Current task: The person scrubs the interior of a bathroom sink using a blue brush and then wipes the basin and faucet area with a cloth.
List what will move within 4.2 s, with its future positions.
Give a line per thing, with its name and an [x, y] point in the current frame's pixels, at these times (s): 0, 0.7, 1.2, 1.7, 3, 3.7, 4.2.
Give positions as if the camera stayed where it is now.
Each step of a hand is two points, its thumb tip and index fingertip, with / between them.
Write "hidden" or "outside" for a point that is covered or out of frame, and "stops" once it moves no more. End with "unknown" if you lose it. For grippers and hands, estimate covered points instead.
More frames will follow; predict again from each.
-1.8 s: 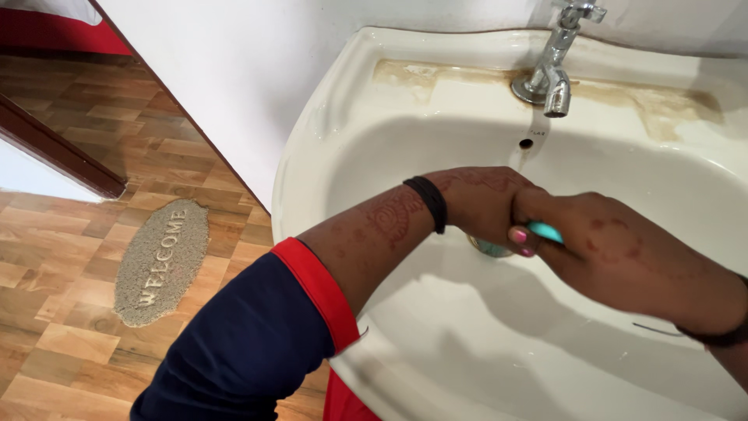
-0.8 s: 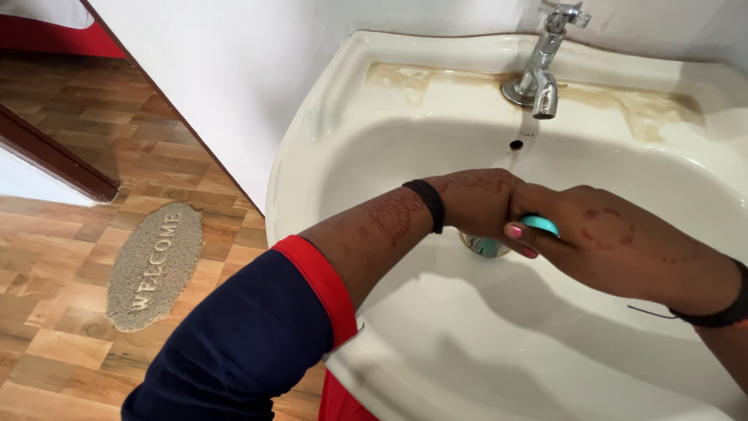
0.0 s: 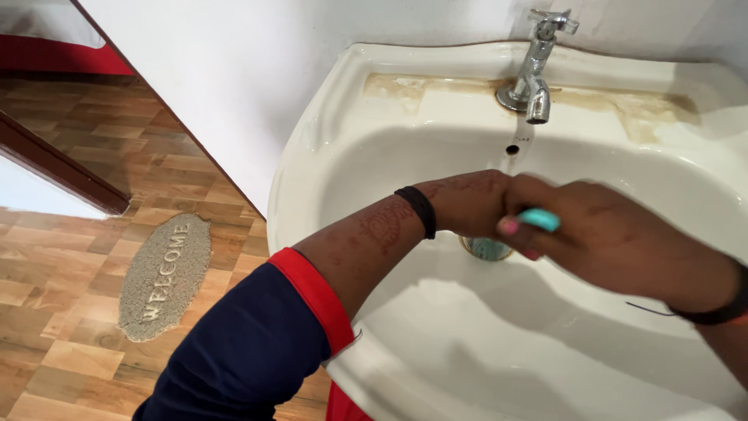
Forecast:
turquoise scrub brush: [514, 232] [510, 247] [527, 241] [514, 235] [518, 220] [512, 225] [507, 226]
left hand: [542, 254]/[540, 240] [521, 277]/[524, 253] [536, 265]/[528, 242] [517, 266]/[501, 241] [529, 247]/[507, 223] [523, 248]/[511, 227] [521, 249]/[514, 228]
right hand: [521, 221]/[526, 223] [487, 244]/[506, 233] [519, 200]/[520, 211] [515, 219]/[520, 217] [507, 202]/[530, 209] [495, 205]/[512, 202] [498, 210]/[513, 207]

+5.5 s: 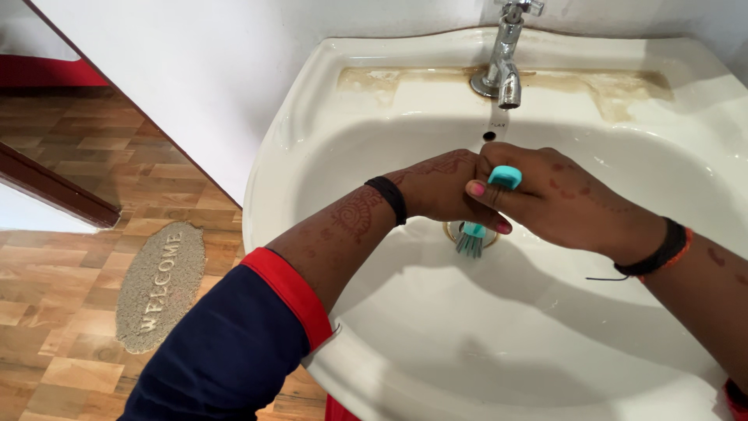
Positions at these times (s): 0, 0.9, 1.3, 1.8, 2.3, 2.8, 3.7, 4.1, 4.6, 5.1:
turquoise scrub brush: [486, 212] [490, 201] [483, 206] [489, 218] [474, 213] [484, 212] [481, 223] [477, 214] [500, 218] [512, 229]
left hand: [502, 232]/[493, 212] [501, 226]/[499, 205] [489, 226]/[486, 207] [504, 240]/[496, 221] [482, 237]/[482, 212] [497, 233]/[496, 215] [490, 247]/[488, 225] [488, 234]/[490, 212] [510, 246]/[495, 220] [520, 254]/[505, 238]
right hand: [469, 189]/[485, 196] [465, 194]/[486, 182] [462, 197]/[475, 186] [463, 195]/[490, 193] [460, 195]/[474, 191] [462, 200]/[477, 186] [463, 203]/[481, 202] [459, 202]/[471, 186] [485, 182]/[505, 200] [484, 175]/[493, 200]

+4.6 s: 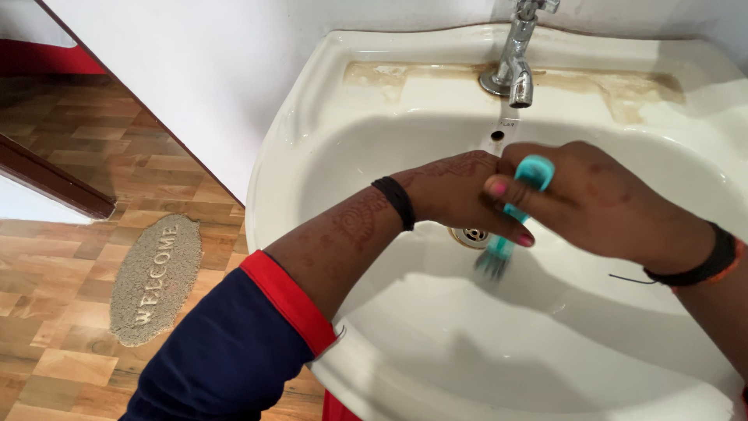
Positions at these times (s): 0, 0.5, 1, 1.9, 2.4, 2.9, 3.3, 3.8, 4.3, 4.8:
turquoise scrub brush: [513, 218] [526, 230] [532, 249] [519, 222] [517, 225] [524, 237] [518, 254] [526, 224] [466, 193] [498, 200]
left hand: [523, 247]/[507, 220] [535, 256]/[517, 238] [488, 223]/[494, 210] [522, 236]/[531, 189] [469, 213]/[491, 203] [477, 243]/[477, 232] [497, 238]/[485, 220] [506, 220]/[498, 212] [440, 171]/[440, 178] [479, 182]/[486, 178]
right hand: [499, 181]/[518, 199] [501, 174]/[508, 200] [482, 235]/[499, 222] [494, 229]/[500, 216] [522, 199]/[531, 167] [515, 185]/[529, 173] [514, 186]/[525, 175] [509, 185]/[521, 172] [507, 190]/[524, 170] [507, 191]/[521, 173]

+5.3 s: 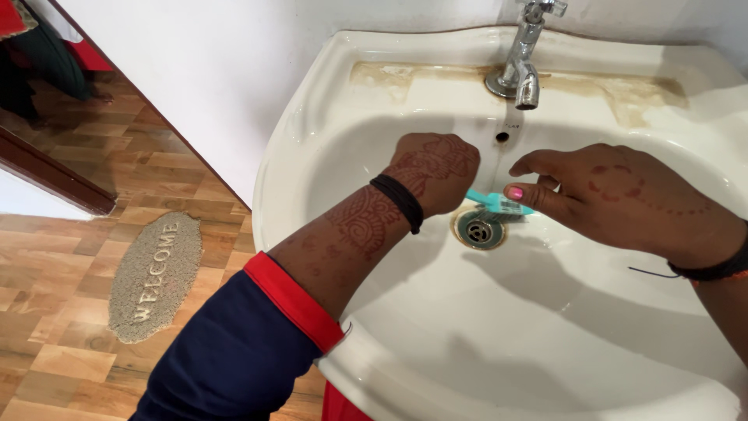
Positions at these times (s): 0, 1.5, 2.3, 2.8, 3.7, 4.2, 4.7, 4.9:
turquoise scrub brush: [475, 195] [498, 158] [492, 123] [502, 129] [545, 130] [585, 89] [528, 126] [518, 129]
left hand: [452, 179]/[453, 182] [473, 138]/[473, 137] [458, 114]/[456, 118] [450, 134]/[450, 131] [511, 160]/[508, 178] [525, 192]/[528, 130] [520, 225]/[516, 202] [507, 239]/[485, 223]
right hand: [518, 197]/[535, 179] [566, 131]/[580, 113] [560, 154]/[568, 143] [557, 160]/[563, 146] [506, 171]/[503, 194] [537, 146]/[524, 157] [516, 171]/[519, 167] [509, 189]/[516, 184]

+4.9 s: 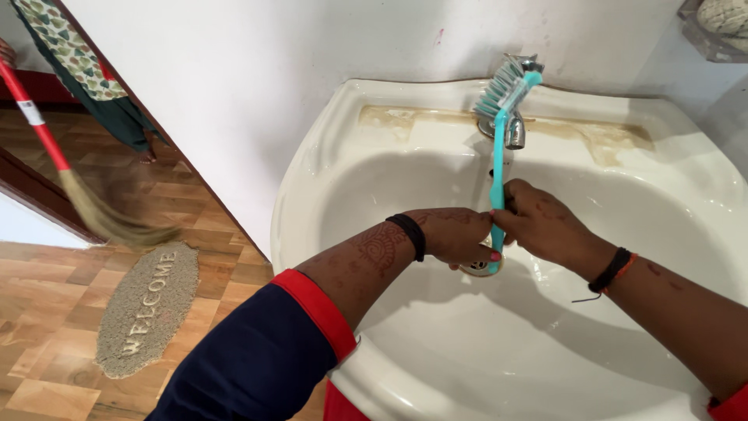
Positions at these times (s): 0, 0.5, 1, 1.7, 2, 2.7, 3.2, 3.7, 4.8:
turquoise scrub brush: [499, 161] [481, 159] [520, 140] [513, 150] [478, 169] [496, 157] [489, 154] [454, 184] [439, 176]
left hand: [493, 257]/[474, 243] [515, 259]/[507, 190] [518, 246]/[535, 180] [514, 261]/[537, 198] [511, 262]/[527, 207] [506, 256]/[524, 193] [488, 228]/[511, 180] [473, 241]/[471, 212] [473, 234]/[462, 203]
right hand: [494, 213]/[500, 208] [517, 193]/[517, 173] [562, 173]/[558, 152] [545, 174]/[551, 158] [523, 203]/[517, 179] [537, 198]/[526, 168] [528, 195]/[527, 167] [500, 223]/[505, 198] [494, 211]/[501, 189]

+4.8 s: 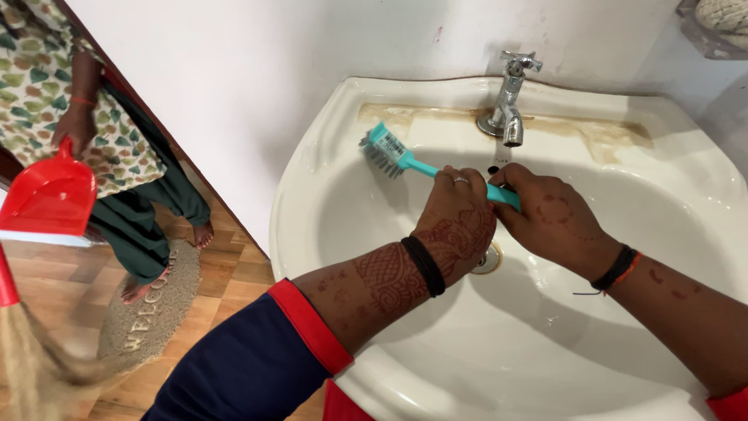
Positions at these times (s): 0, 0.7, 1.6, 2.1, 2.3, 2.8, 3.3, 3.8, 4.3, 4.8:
turquoise scrub brush: [437, 174] [426, 175] [413, 159] [407, 177] [408, 167] [406, 178] [407, 166] [411, 156] [399, 181] [400, 179]
left hand: [472, 233]/[461, 201] [472, 226]/[464, 205] [462, 208]/[448, 195] [467, 212]/[458, 216] [471, 211]/[465, 213] [468, 209]/[461, 215] [467, 203]/[462, 205] [470, 201]/[463, 201] [461, 226]/[454, 228] [463, 232]/[454, 236]
right hand: [493, 209]/[500, 186] [493, 194]/[484, 174] [468, 190]/[461, 166] [470, 193]/[452, 177] [480, 191]/[463, 176] [477, 200]/[466, 181] [465, 200]/[461, 178] [477, 184]/[465, 164] [464, 205]/[454, 187] [471, 221]/[457, 191]

